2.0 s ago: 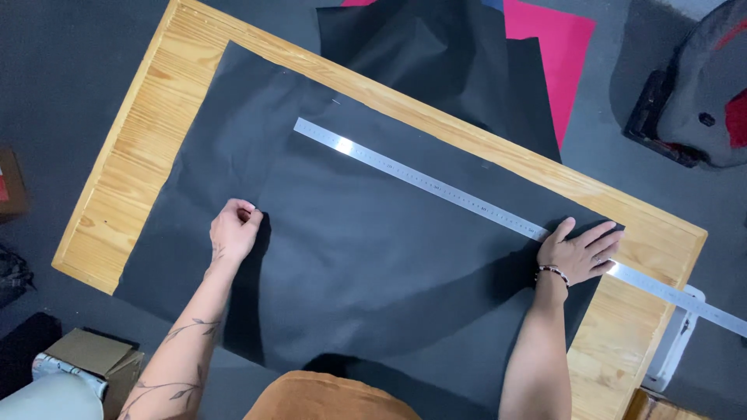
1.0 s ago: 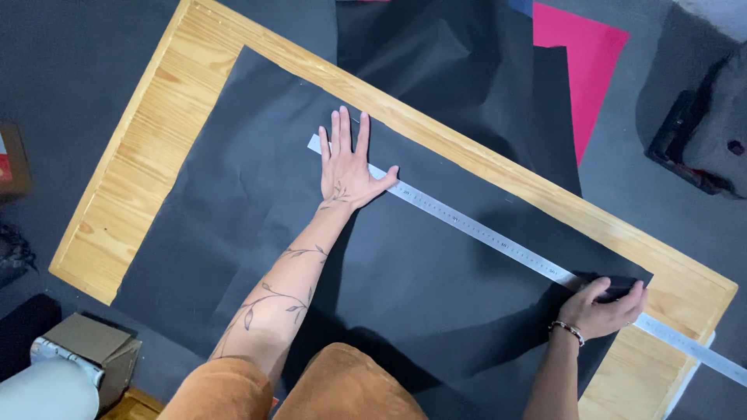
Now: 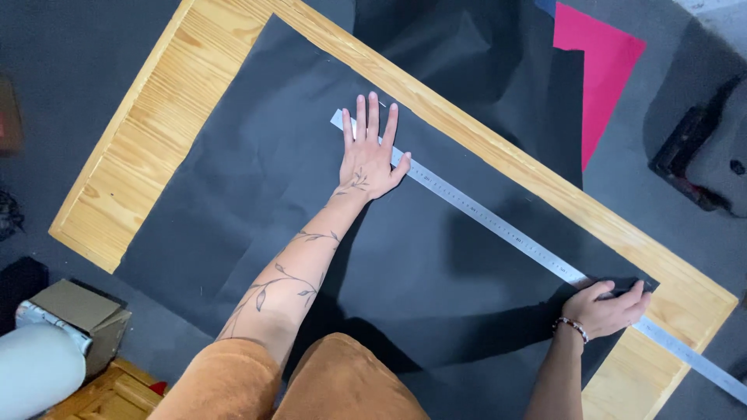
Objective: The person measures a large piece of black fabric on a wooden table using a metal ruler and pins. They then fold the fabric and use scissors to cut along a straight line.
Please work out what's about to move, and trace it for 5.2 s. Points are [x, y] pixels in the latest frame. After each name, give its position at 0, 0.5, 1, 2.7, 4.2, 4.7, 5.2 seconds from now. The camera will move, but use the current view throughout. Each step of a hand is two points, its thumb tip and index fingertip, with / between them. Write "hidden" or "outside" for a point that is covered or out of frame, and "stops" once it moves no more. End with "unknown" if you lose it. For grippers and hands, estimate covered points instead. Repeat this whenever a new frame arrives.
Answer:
long metal ruler: [549, 259] [545, 259] [538, 258] [535, 255] [533, 248] stops
large black fabric piece: [379, 251] [379, 251] [379, 251] [379, 251] [369, 214] [350, 253] [350, 253]
sewing pin: hidden hidden [656, 283] [656, 283] [695, 287] [671, 296] [671, 297]
left hand: [410, 151]/[395, 104] [417, 156]/[403, 104] [383, 138]/[380, 120] [319, 174]/[331, 153] [687, 274]/[683, 274] [557, 247]/[560, 231] [290, 204]/[277, 173]
right hand: [612, 285]/[641, 283] [619, 337]/[644, 328] [616, 334]/[647, 323] [648, 327]/[652, 329] [691, 288]/[705, 284] [664, 299]/[673, 300] [615, 340]/[615, 341]

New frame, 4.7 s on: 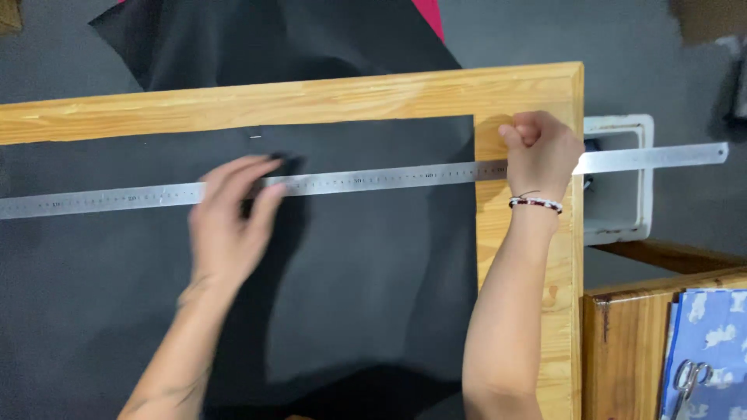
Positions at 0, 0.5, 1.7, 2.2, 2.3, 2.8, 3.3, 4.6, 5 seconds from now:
large black fabric piece: [263, 286] [263, 286] [252, 282] [253, 260] [253, 263] [203, 290] [203, 290] [252, 281] [244, 280]
left hand: [280, 185]/[277, 163] [24, 339]/outside outside outside outside [69, 315]/[46, 286] [57, 199]/outside [1, 158]/outside [33, 187]/[14, 167]
right hand: [506, 131]/[514, 125] [471, 220]/[478, 220] [481, 293]/[497, 291] unknown

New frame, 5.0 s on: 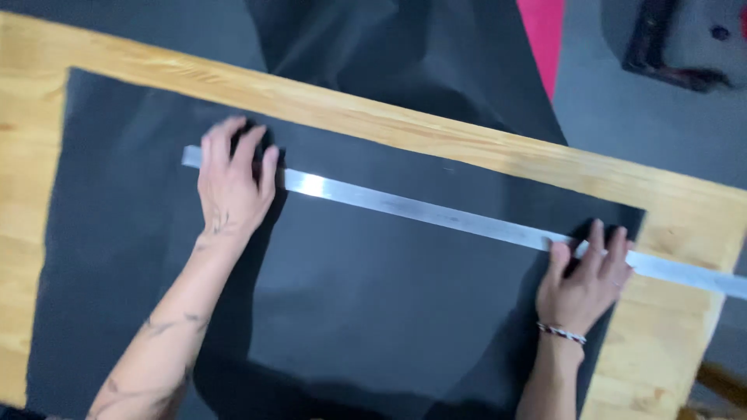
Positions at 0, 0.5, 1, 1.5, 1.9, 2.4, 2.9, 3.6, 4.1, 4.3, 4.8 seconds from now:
long metal ruler: [502, 231] [481, 225] [512, 229] [512, 228] [508, 227] [505, 225] [503, 205] [515, 220] [506, 222] [521, 225] [525, 229]
left hand: [263, 144]/[255, 123] [298, 176]/[272, 127] [296, 175]/[275, 126] [291, 172]/[274, 125] [301, 181]/[278, 129] [294, 167]/[269, 124] [283, 167]/[237, 120] [301, 174]/[256, 120] [322, 177]/[271, 120] [302, 168]/[281, 134] [274, 160]/[270, 156]
right hand: [561, 243]/[597, 224] [565, 228]/[627, 216] [570, 229]/[606, 215] [543, 219]/[612, 215] [544, 222]/[608, 215] [535, 226]/[598, 214] [566, 215]/[604, 207] [542, 224]/[599, 212] [545, 226]/[611, 217] stops

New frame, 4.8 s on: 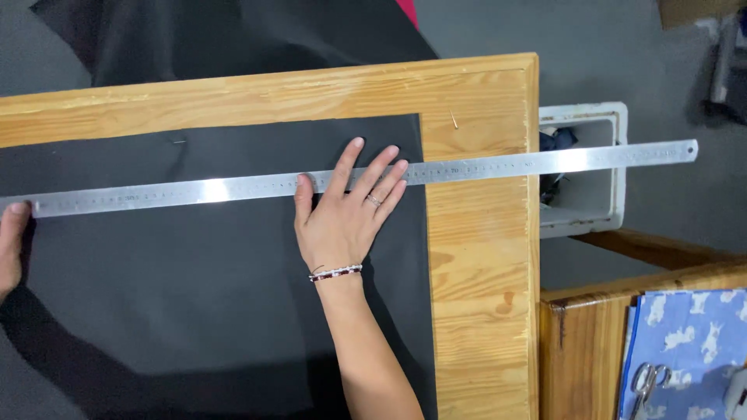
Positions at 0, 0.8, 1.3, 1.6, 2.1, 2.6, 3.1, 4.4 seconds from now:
long metal ruler: [321, 182] [285, 186] [240, 191] [222, 194] [234, 191] [240, 191] [260, 184] [260, 184]
large black fabric piece: [216, 286] [216, 286] [216, 286] [216, 286] [216, 286] [216, 286] [216, 286] [166, 297]
sewing pin: hidden outside outside outside [3, 156] outside outside outside
left hand: [17, 202]/[24, 196] outside outside outside outside outside outside outside
right hand: [303, 175]/[360, 141] outside outside outside outside outside outside outside

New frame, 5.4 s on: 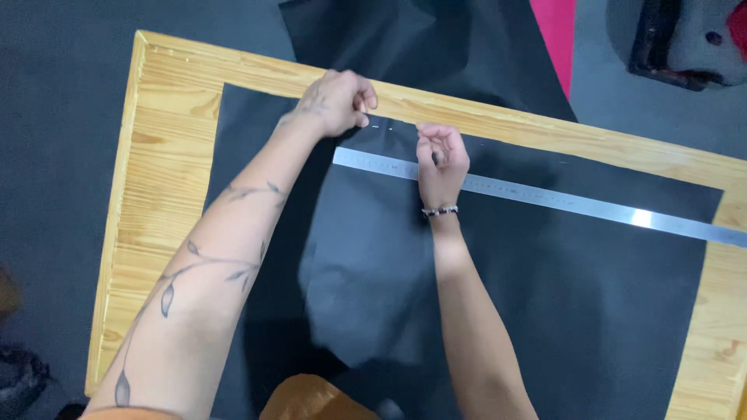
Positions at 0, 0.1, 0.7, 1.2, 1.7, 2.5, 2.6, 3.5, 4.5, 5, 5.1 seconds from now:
long metal ruler: [584, 207] [584, 207] [611, 251] [605, 245] [605, 245] [605, 245] [605, 245] [605, 245] [580, 276] [575, 287] [575, 287]
large black fabric piece: [438, 286] [438, 284] [445, 303] [445, 303] [445, 303] [445, 303] [450, 309] [471, 273] [480, 310] [480, 310] [472, 296]
left hand: [365, 125]/[370, 113] [364, 122]/[368, 116] [365, 125]/[368, 108] [342, 282]/[316, 242] [350, 307]/[308, 266] [316, 312]/[285, 272] [324, 309]/[296, 268] [361, 203]/[333, 162] [373, 310]/[368, 277] [335, 331]/[302, 291] [335, 328]/[304, 288]
right hand: [424, 142]/[423, 137] [438, 158]/[440, 148] [478, 284]/[499, 249] [732, 227]/[742, 226] [711, 188]/[715, 191] [664, 333]/[659, 319] [623, 347]/[625, 333] [627, 238]/[624, 232] [574, 264]/[572, 263] [659, 343]/[663, 337] [632, 341]/[631, 342]

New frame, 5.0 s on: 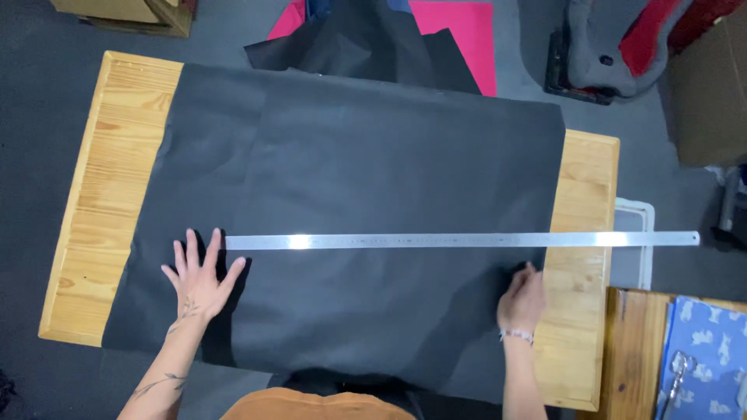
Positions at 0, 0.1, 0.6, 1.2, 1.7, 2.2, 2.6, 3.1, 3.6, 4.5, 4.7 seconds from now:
long metal ruler: [458, 240] [458, 240] [458, 240] [458, 153] [441, 247] [457, 209] stops
large black fabric piece: [344, 228] [343, 223] [331, 222] [319, 233] [319, 233] [325, 223] [335, 211] [328, 209] [330, 220] [329, 244] [329, 244]
left hand: [243, 261]/[219, 231] [246, 262]/[222, 231] [254, 192]/[228, 163] [275, 181]/[264, 149] [268, 257]/[251, 228] [285, 247]/[264, 218] [287, 239]/[262, 209] [227, 316]/[206, 290] [227, 298]/[207, 283] [319, 285]/[311, 257] [330, 299]/[323, 263]
right hand: [518, 275]/[520, 270] [503, 279]/[502, 280] [506, 208]/[506, 211] [471, 168]/[470, 167] [463, 258]/[464, 255] [486, 263]/[487, 261] [535, 254]/[536, 256] [557, 326]/[553, 315] [458, 355]/[458, 347] [499, 312]/[522, 306] [463, 305]/[497, 291]

